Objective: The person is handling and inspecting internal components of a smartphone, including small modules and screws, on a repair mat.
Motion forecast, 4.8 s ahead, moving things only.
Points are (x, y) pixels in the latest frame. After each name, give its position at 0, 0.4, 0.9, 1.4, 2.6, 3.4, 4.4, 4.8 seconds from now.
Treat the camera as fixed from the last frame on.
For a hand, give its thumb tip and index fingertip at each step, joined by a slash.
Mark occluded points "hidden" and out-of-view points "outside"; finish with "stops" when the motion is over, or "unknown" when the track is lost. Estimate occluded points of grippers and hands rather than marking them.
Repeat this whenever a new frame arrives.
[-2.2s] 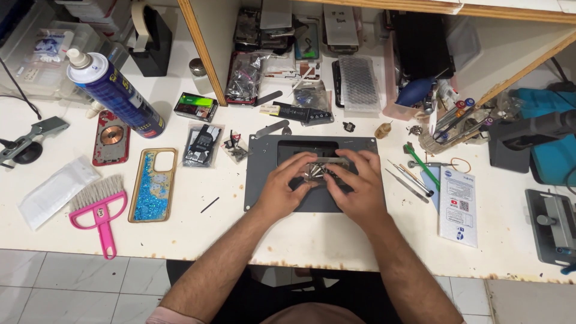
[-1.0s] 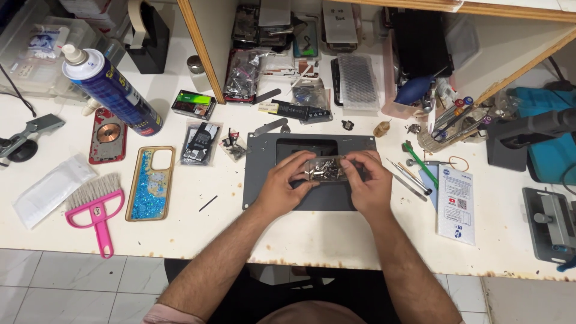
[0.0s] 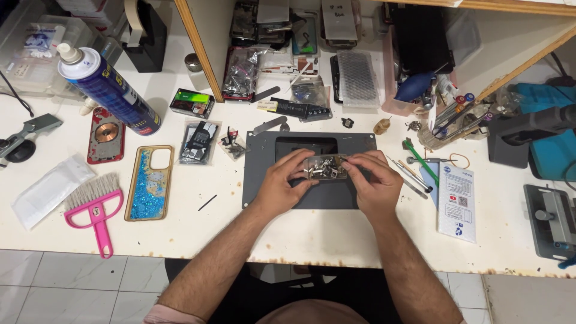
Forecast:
right hand: (344, 162)/(347, 158) (340, 163)/(343, 160) (343, 173)/(338, 173) (332, 169)/(330, 162) (329, 172)/(330, 164) (333, 170)/(328, 164) (339, 167)/(340, 156) (356, 158)/(359, 148)

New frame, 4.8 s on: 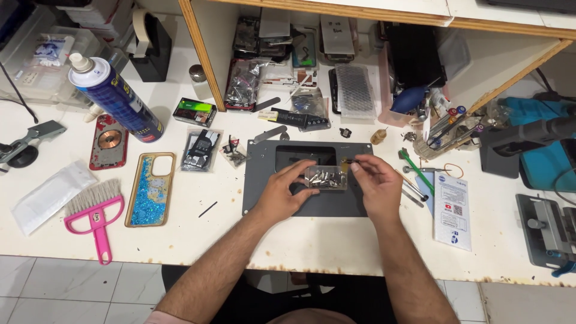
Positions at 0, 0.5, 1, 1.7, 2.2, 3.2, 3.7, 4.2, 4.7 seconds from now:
right hand: (355, 166)/(357, 156) (330, 180)/(328, 171) (339, 180)/(336, 171) (345, 172)/(348, 167) (344, 174)/(345, 167) (353, 176)/(350, 162) (354, 176)/(353, 161) (352, 174)/(357, 163) (346, 174)/(349, 164)

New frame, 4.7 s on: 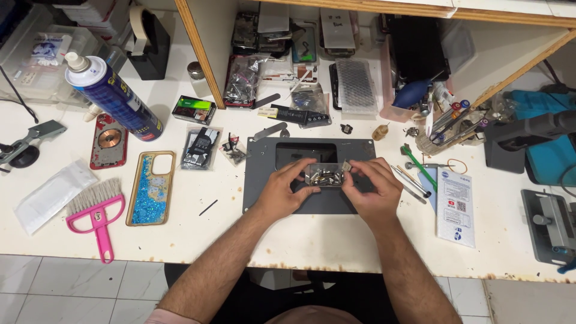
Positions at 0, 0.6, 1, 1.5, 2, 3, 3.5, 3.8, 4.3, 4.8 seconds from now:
clear plastic box of small metal parts: (325, 175) (330, 175) (365, 177) (489, 174) stops
clear plastic box of camera modules: hidden hidden hidden hidden hidden (499, 158) (321, 163) (316, 167) (317, 168) (320, 172)
left hand: (315, 190)/(312, 161) (315, 190)/(312, 161) (321, 189)/(318, 157) (317, 184)/(318, 162) (313, 180)/(316, 163) (317, 186)/(316, 176) (314, 188)/(300, 146) (309, 186)/(303, 152) (310, 182)/(305, 154) (311, 184)/(308, 156)
right hand: (347, 171)/(350, 161) (332, 185)/(337, 156) (357, 193)/(362, 164) (473, 183)/(494, 179) (469, 146)/(475, 140) (506, 183)/(504, 178) (340, 177)/(335, 176) (334, 180)/(329, 180) (335, 180)/(330, 175) (337, 175)/(335, 169)

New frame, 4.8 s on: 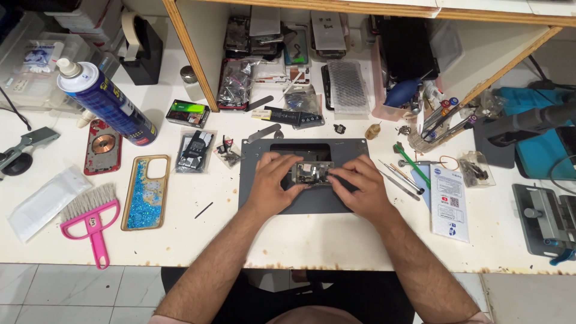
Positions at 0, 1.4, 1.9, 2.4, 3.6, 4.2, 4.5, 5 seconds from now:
phone camera module: hidden hidden hidden hidden hidden (327, 167) (330, 167) (338, 160)
small yellowish plastic wrapper: hidden hidden hidden hidden hidden (327, 167) (330, 167) (338, 160)
left hand: (306, 185)/(302, 158) (307, 188)/(305, 162) (306, 186)/(304, 161) (309, 188)/(307, 162) (311, 192)/(311, 166) (310, 190)/(308, 162) stops
right hand: (331, 176)/(328, 170) (326, 181)/(328, 175) (326, 180)/(325, 175) (324, 181)/(321, 174) (317, 185)/(315, 174) (334, 171)/(331, 161) (337, 173)/(333, 165) (344, 170)/(342, 162)

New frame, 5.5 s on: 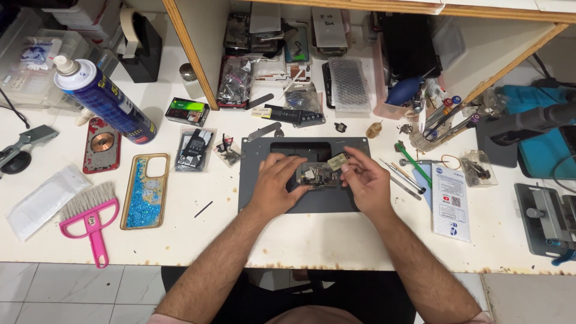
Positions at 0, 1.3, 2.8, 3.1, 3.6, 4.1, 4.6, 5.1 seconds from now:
clear plastic box of camera modules: (318, 176) (316, 175) (317, 176) (317, 175) (321, 185) (321, 189) (312, 192) (312, 192)
phone camera module: (337, 161) (334, 161) (336, 160) (337, 161) (343, 161) (337, 163) (317, 179) (313, 177)
small yellowish plastic wrapper: (337, 161) (334, 161) (336, 160) (337, 161) (343, 161) (337, 163) (317, 179) (312, 177)
left hand: (309, 187)/(305, 159) (308, 186)/(305, 158) (310, 187)/(304, 159) (310, 188)/(304, 159) (316, 199)/(309, 171) (318, 205)/(312, 174) (309, 182)/(311, 171) (311, 178)/(315, 167)
right hand: (344, 168)/(347, 150) (340, 169)/(346, 150) (340, 169)/(345, 154) (341, 169)/(345, 154) (346, 167)/(349, 156) (338, 172)/(341, 154) (317, 190)/(319, 169) (319, 179)/(315, 174)

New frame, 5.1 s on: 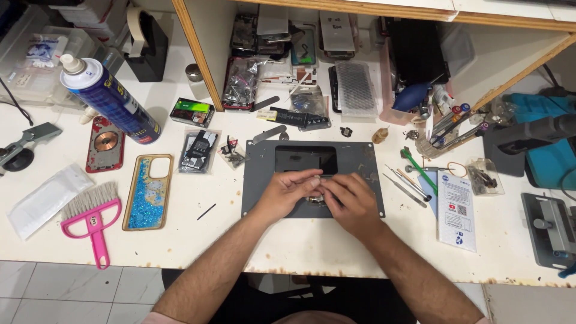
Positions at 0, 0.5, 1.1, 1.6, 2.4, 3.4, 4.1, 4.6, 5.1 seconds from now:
phone camera module: (318, 182) (320, 182) (321, 181) (324, 182) (354, 183) (352, 179) (350, 164) (353, 164) (355, 164)
small yellowish plastic wrapper: (317, 182) (315, 180) (317, 179) (318, 180) (307, 173) stops
left hand: (316, 183)/(320, 171) (314, 181)/(318, 166) (313, 183)/(317, 168) (316, 189)/(318, 170) (306, 176)/(307, 161) stops
right hand: (324, 184)/(320, 179) (327, 189)/(324, 170) (324, 190)/(324, 174) (323, 192)/(327, 176) (371, 183)/(341, 165) (368, 180)/(341, 162) (368, 162)/(340, 147) stops

